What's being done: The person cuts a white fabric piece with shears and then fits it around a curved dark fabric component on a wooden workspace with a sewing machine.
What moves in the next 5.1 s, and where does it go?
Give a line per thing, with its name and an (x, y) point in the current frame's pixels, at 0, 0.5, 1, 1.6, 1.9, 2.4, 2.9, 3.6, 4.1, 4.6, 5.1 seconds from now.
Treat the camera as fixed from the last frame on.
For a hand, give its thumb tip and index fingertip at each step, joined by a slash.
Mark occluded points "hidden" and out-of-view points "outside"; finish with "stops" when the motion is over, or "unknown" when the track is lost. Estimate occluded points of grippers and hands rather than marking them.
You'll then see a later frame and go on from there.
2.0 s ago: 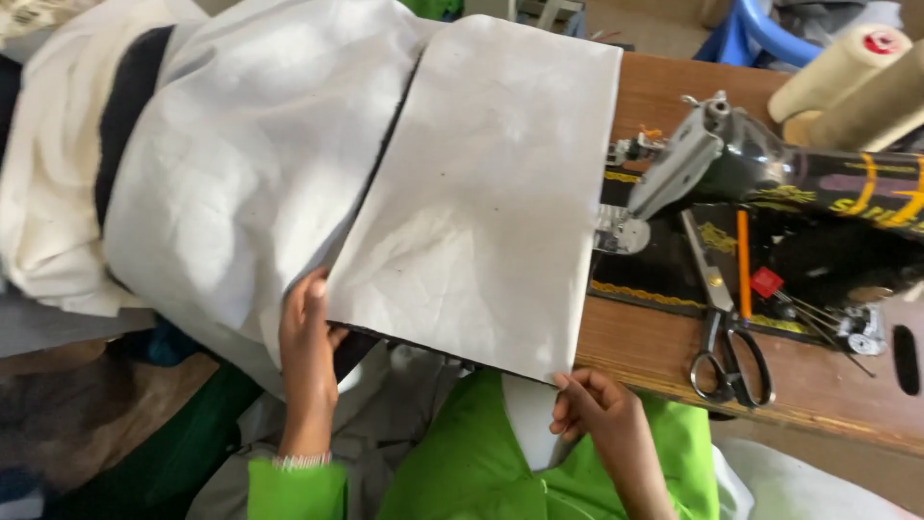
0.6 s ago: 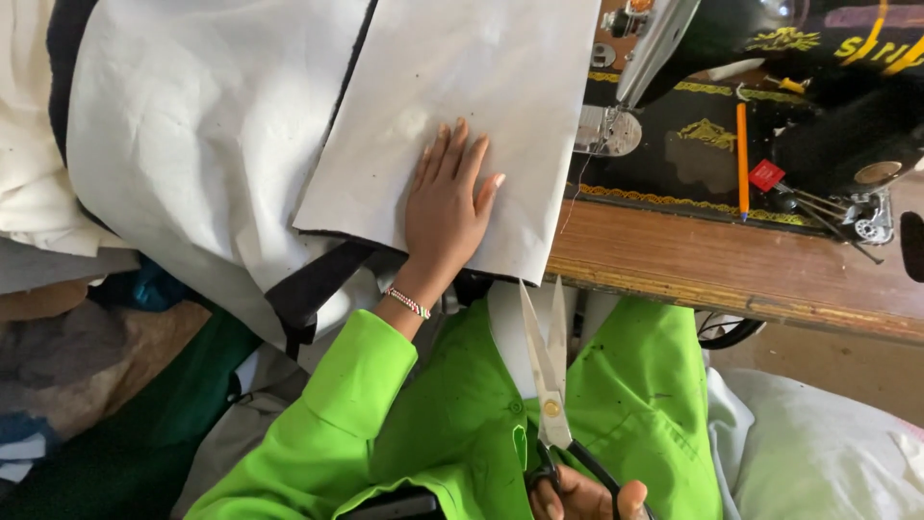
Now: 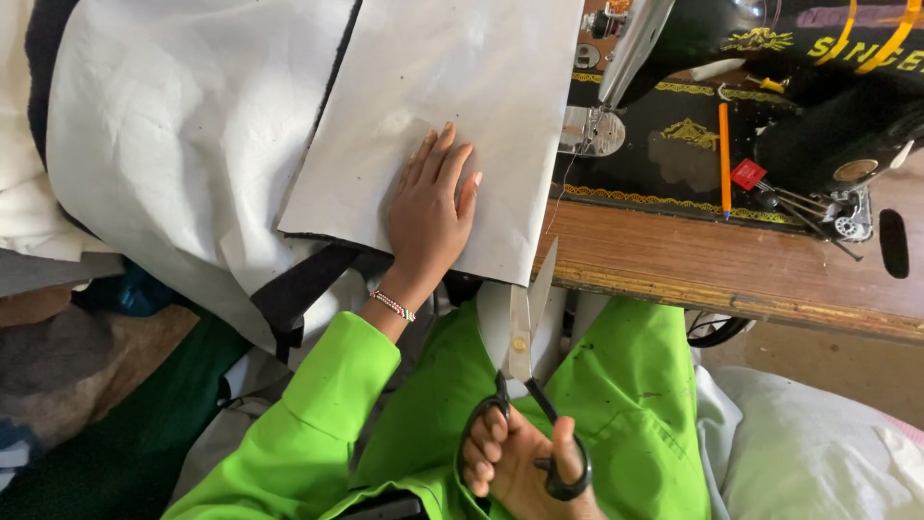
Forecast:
black-handled tailor's shears: (520, 354) (515, 326) (535, 273) (554, 227) (566, 214) (590, 246) (594, 229) (600, 202) (595, 169) (579, 95) (593, 98)
folded white fabric with dark backing: (436, 111) (436, 111) (436, 111) (436, 111) (436, 111) (492, 157) (502, 153) (499, 150) (479, 155) (473, 148) (479, 153)
left hand: (473, 173)/(469, 149) (471, 180)/(468, 156) (475, 197)/(471, 162) (480, 209)/(476, 166) (486, 198)/(479, 177) (410, 5)/outside (397, 10)/(400, 8) (414, 10)/(401, 12) (388, 10)/(380, 15) (384, 9)/outside (384, 4)/outside
right hand: (570, 425)/(501, 442) (554, 399)/(488, 403) (550, 329)/(505, 353) (567, 278)/(546, 307) (601, 259)/(555, 292) (618, 305)/(573, 323) unknown

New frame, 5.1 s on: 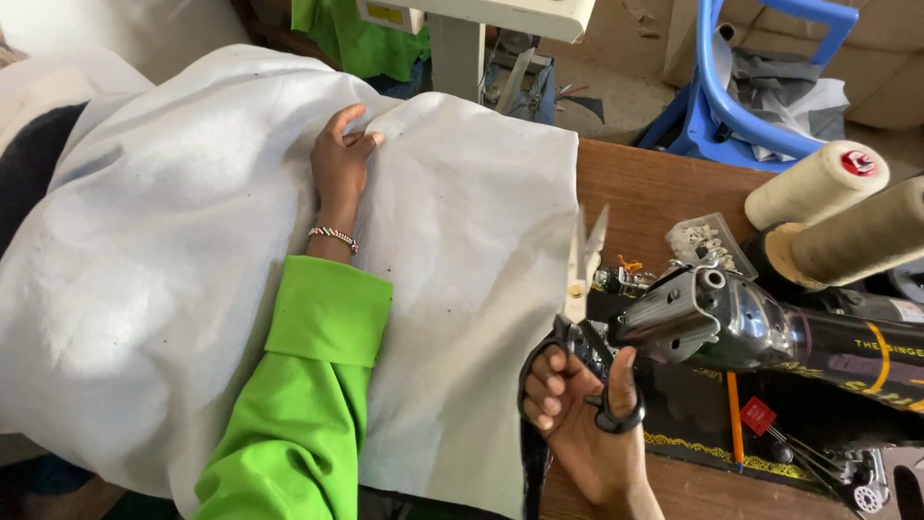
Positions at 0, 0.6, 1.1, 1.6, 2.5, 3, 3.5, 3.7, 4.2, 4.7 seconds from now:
black-handled tailor's shears: (576, 299) (579, 325) (562, 281) (557, 262) (564, 196) (559, 239) (730, 510) (720, 425) (723, 433) (723, 433)
folded white fabric with dark backing: (462, 296) (462, 299) (457, 295) (459, 297) (448, 294) (462, 300) (468, 294) (471, 292) (467, 305) (466, 377)
left hand: (378, 138)/(365, 109) (378, 141)/(371, 116) (376, 140)/(369, 116) (376, 142)/(365, 113) (379, 138)/(360, 108) (379, 137)/(360, 109) (388, 140)/(378, 117) (392, 140)/(383, 120) (396, 137)/(387, 154) (340, 388)/(338, 405)
right hand: (629, 353)/(562, 375) (632, 360)/(573, 401) (598, 316)/(543, 344) (570, 294)/(549, 314) (584, 209)/(549, 223) (550, 255)/(537, 277) outside/(713, 499) outside/(697, 466) (524, 441)/(531, 424) unknown

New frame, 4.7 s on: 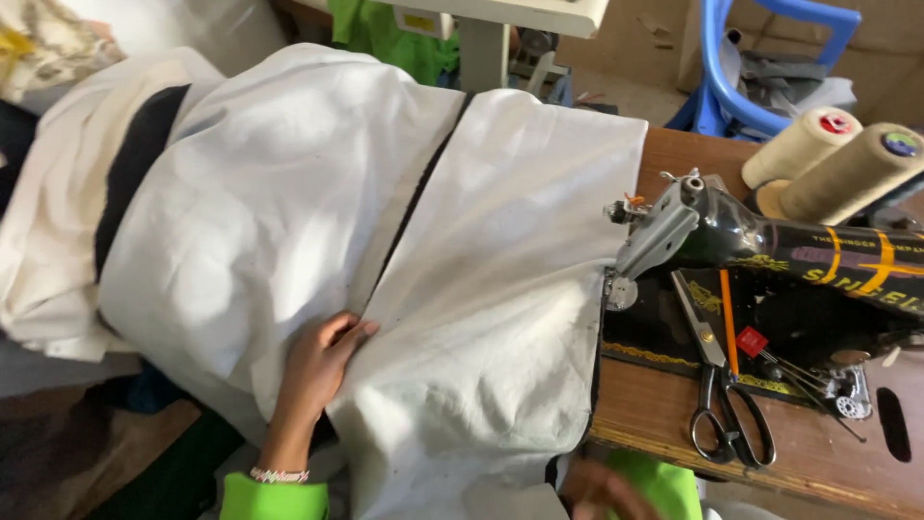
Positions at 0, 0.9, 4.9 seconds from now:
folded white fabric with dark backing: (484, 303) (452, 320) (511, 289)
left hand: (373, 325)/(369, 342) (298, 371)/(289, 367) (447, 79)/(434, 74)

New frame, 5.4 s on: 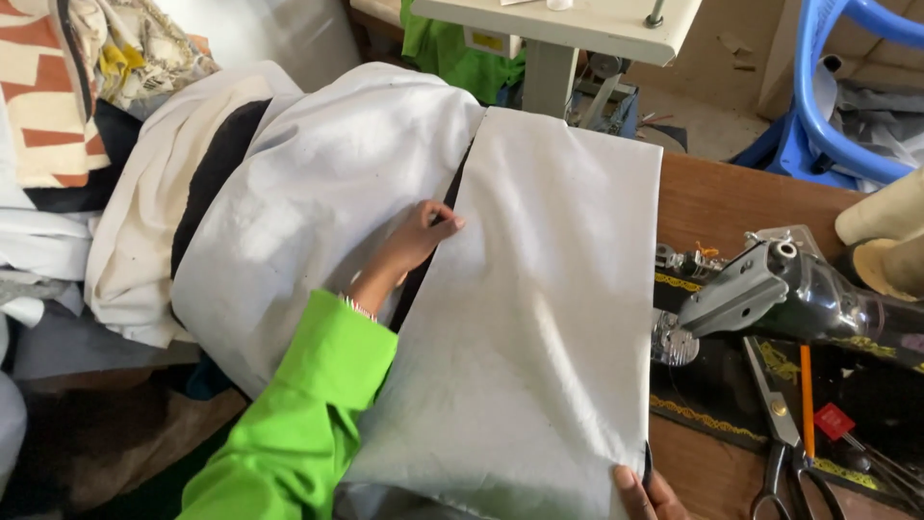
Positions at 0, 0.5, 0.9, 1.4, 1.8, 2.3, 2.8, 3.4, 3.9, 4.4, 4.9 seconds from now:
black-handled tailor's shears: (783, 425) (783, 425) (783, 425) (783, 425) (783, 425) (756, 402) (707, 484) outside outside (569, 506) (570, 483)
folded white fabric with dark backing: (527, 318) (499, 327) (489, 336) (482, 327) (492, 309) (497, 286) stops
left hand: (461, 221)/(451, 222) (390, 266)/(366, 291) (380, 340)/(356, 362) (350, 360)/(338, 352) (534, 348)/(529, 302) (590, 358)/(595, 315) (571, 359)/(584, 327) stops
right hand: (622, 468)/(615, 450) (608, 490)/(600, 502) (584, 497)/(575, 512) (544, 517)/outside outside (753, 492)/(798, 482) outside outside outside outside outside

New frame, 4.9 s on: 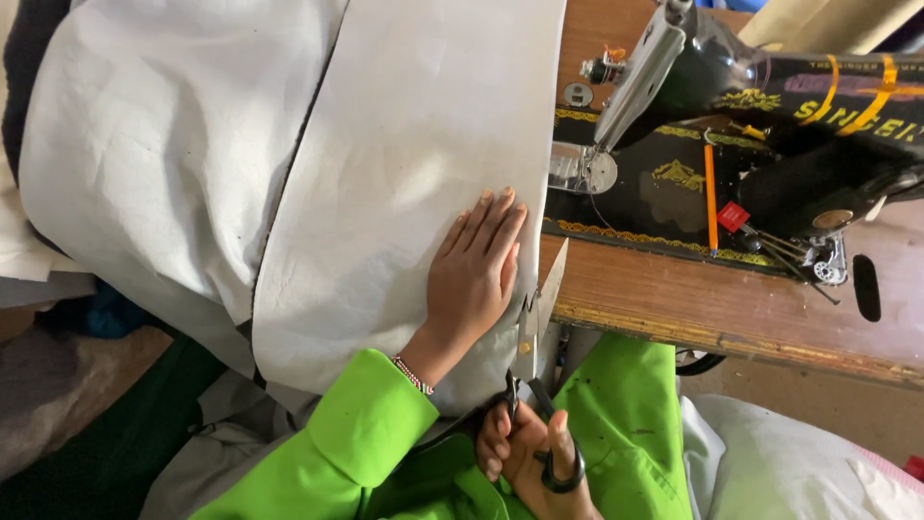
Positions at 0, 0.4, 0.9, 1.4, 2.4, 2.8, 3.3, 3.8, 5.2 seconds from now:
black-handled tailor's shears: (525, 357) (521, 331) (529, 289) (536, 279) (545, 191) (548, 173) (555, 140) (556, 110) (554, 62)
left hand: (512, 243)/(522, 208) (515, 246)/(524, 211) (512, 249)/(524, 212) (495, 247)/(515, 236) (516, 196)/(525, 149) (515, 198)/(525, 149) (507, 197)/(523, 149) (505, 201)/(520, 152) (516, 200)/(519, 159)
right hand: (562, 415)/(505, 434) (549, 385)/(505, 410) (563, 328)/(504, 363) (542, 308)/(522, 340) (571, 220)/(530, 261) (580, 192)/(532, 232) (588, 157)/(535, 188) (588, 118)/(531, 153) (566, 62)/(538, 93)

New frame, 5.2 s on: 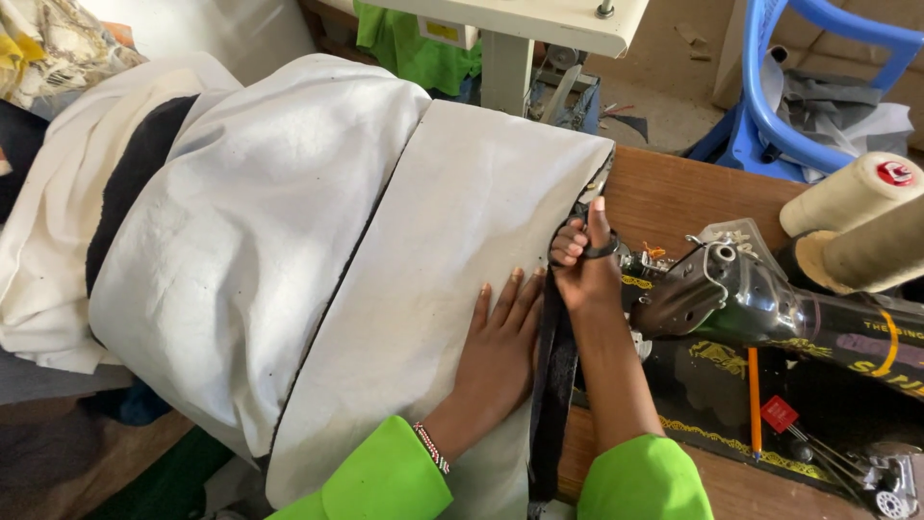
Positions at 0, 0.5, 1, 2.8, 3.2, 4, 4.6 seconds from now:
black-handled tailor's shears: (592, 194) hidden hidden (807, 378) stops
folded white fabric with dark backing: (448, 318) (448, 318) (480, 297) (483, 326) (491, 326) (536, 299) (539, 287)
left hand: (543, 331)/(549, 289) (533, 322)/(513, 271) (409, 235)/(379, 199) (292, 441)/(292, 437) (346, 336)/(340, 329) (484, 103)/(477, 101) (486, 98)/(478, 108)

